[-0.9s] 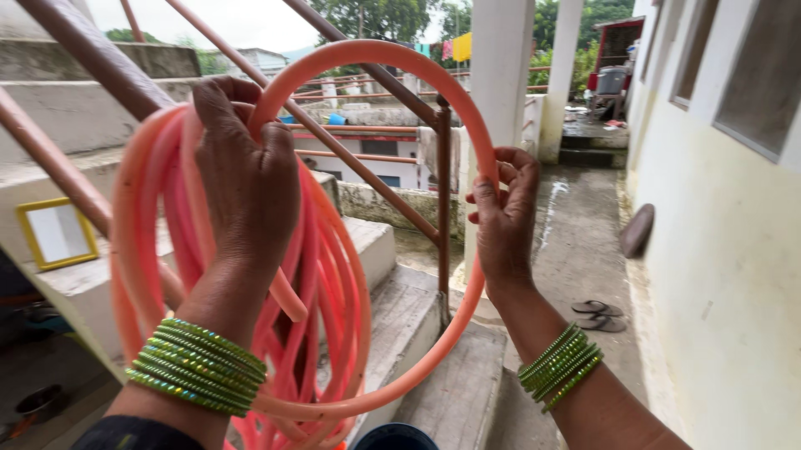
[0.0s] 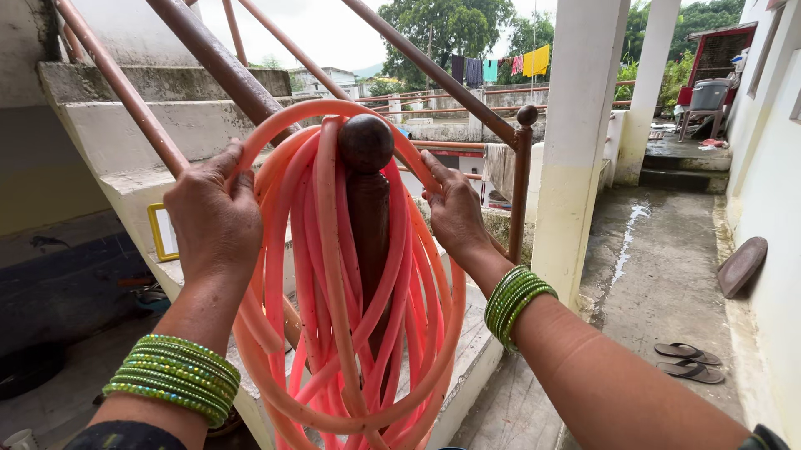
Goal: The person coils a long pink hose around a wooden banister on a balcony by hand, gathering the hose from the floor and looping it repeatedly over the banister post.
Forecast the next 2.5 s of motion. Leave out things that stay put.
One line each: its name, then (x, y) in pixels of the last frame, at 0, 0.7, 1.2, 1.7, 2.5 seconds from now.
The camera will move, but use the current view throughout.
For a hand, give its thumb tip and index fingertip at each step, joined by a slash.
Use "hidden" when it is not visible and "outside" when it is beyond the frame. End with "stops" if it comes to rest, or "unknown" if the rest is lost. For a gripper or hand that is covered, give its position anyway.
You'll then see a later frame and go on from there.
long pink hose: (335, 269) (337, 275) (338, 282) stops
left hand: (247, 167)/(242, 139) (266, 211)/(256, 176) (281, 239)/(209, 200) (294, 250)/(195, 216) (273, 311)/(175, 292)
right hand: (427, 191)/(423, 148) (425, 229)/(426, 183) (423, 242)/(431, 201) (423, 247)/(429, 207) (392, 277)/(394, 231)

